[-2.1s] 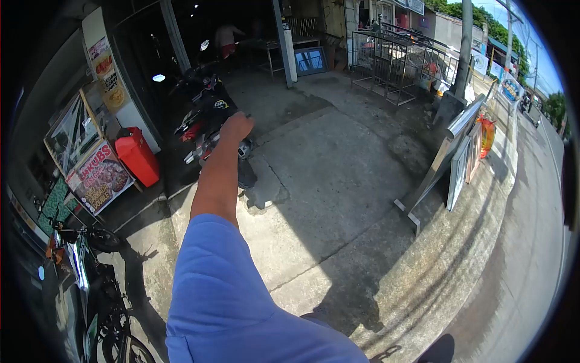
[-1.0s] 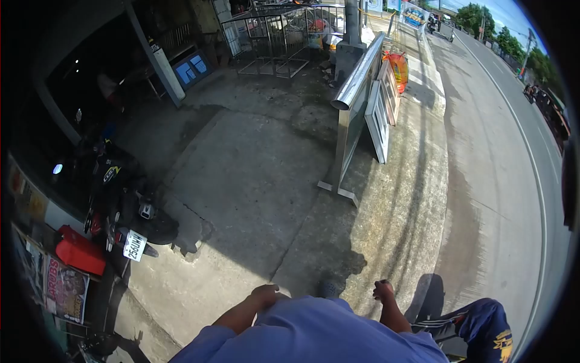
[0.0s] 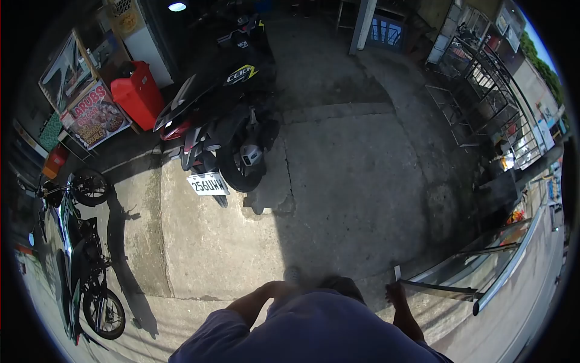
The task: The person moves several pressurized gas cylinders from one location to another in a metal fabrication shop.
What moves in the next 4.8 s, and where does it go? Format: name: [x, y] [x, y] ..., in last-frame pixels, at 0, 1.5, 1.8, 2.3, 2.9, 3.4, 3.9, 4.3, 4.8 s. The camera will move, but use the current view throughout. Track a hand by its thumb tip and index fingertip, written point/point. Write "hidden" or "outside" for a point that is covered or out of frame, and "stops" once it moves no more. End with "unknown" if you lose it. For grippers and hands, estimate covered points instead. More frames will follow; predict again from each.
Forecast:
left hand: [291, 292]/[291, 293] [295, 80]/[291, 85] [287, 70]/[283, 74] [289, 43]/[287, 46] [263, 16]/[261, 19] [266, 13]/[266, 15] [258, 2]/[257, 3] outside outside
right hand: [386, 287]/[388, 289] outside outside outside [325, 16]/[325, 17] outside outside outside outside

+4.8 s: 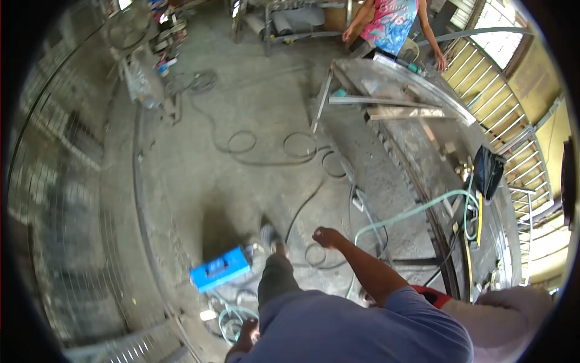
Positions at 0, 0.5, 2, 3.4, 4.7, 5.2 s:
curved square steel tube: [426, 86] [426, 86] [426, 86] [316, 3] [360, 41] [366, 16]
left hand: [258, 320]/[258, 322] [206, 167]/[207, 172] [203, 45]/[202, 48] [271, 14]/[270, 16] [317, 28]/[315, 29] [340, 26]/[346, 30]
right hand: [313, 238]/[317, 236] [320, 168]/[322, 173] [265, 42]/[266, 46] [320, 2]/outside [368, 39]/[372, 49] [361, 14]/[367, 20]

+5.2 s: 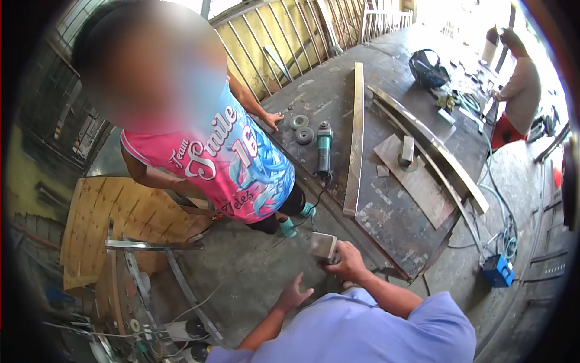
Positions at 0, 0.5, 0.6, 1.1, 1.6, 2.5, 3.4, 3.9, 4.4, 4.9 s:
curved square steel tube: [322, 249] [508, 222] [513, 239] [377, 162] [347, 147] [337, 138] [337, 138] [340, 146] [337, 157] [336, 159]
curved square steel tube: [356, 138] [356, 138] [356, 138] [356, 138] [356, 138] [357, 123] [379, 158] stops
teal angle grinder: [324, 151] [324, 151] [324, 151] [324, 151] [325, 149] [313, 152] [310, 158] stops
left hand: [311, 291]/[300, 275] [411, 269]/[426, 226] [432, 265]/[456, 224] [397, 226]/[416, 216] [332, 175]/[316, 167] [311, 177]/[299, 170] [359, 75]/[342, 56] [335, 208]/[319, 192] [326, 214]/[322, 214] [279, 291]/[272, 290]

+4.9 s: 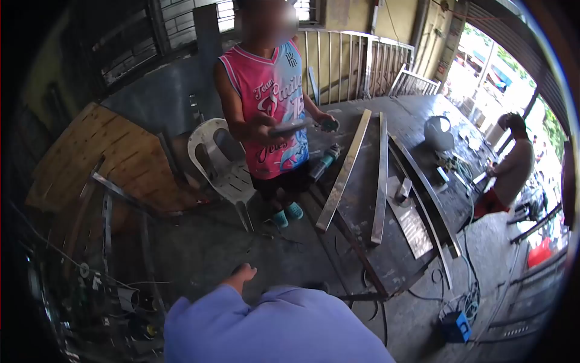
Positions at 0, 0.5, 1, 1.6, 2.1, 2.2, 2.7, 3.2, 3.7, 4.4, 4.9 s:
capped square steel tube: hidden hidden hidden hidden hidden hidden [105, 357] [105, 357] [105, 357] [105, 357] [83, 340]
capped square steel tube: hidden hidden hidden hidden hidden hidden [101, 358] [101, 358] [101, 358] [101, 358] [86, 348]
left hand: [257, 270]/[249, 268] [229, 317]/[227, 316] outside outside outside outside outside outside outside unknown
right hand: [369, 327]/[368, 329] [295, 241]/[303, 230] [328, 163]/[339, 151] [274, 181]/[275, 159] [283, 334]/[285, 330] [281, 352]/[279, 349] outside outside outside unknown

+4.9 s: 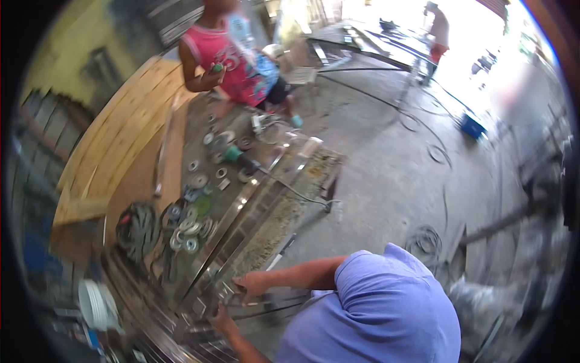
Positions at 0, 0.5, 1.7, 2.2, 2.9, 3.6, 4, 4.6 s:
capped square steel tube: [216, 307] [268, 325] outside outside outside outside stops
capped square steel tube: [236, 295] [304, 309] outside outside outside outside stops
pair of square steel tubes: [200, 336] [200, 336] [200, 336] [200, 336] [200, 336] [200, 336] [200, 336] [221, 341]
left hand: [220, 303]/[214, 303] [278, 348]/[263, 343] outside outside outside outside outside/[157, 352] [222, 361]/[203, 347]
right hand: [247, 305]/[242, 288] [297, 345]/[296, 325] outside outside outside outside [223, 350]/[231, 329] [230, 351]/[218, 329]

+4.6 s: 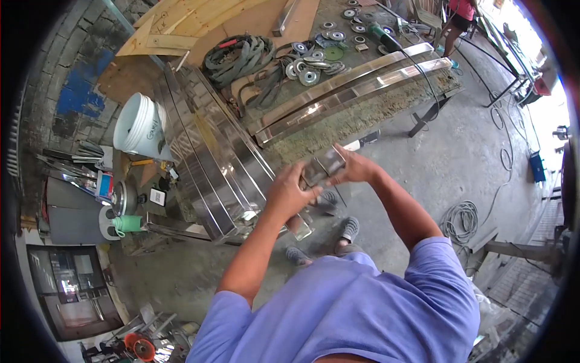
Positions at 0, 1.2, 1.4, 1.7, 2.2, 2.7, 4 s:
pair of square steel tubes: [323, 169] [209, 297] [199, 292] [186, 273] [171, 240] [191, 216] hidden
left hand: [319, 190]/[302, 164] [201, 312]/[189, 294] [193, 310]/[180, 292] [178, 287]/[170, 271] [166, 254]/[159, 240] [174, 215]/[164, 204] [348, 103]/[343, 92]
right hand: [330, 183]/[330, 151] [213, 310]/[210, 287] [201, 306]/[197, 284] [184, 286]/[185, 266] [167, 247]/[171, 228] [196, 236]/[204, 220] [411, 259]/[415, 259]

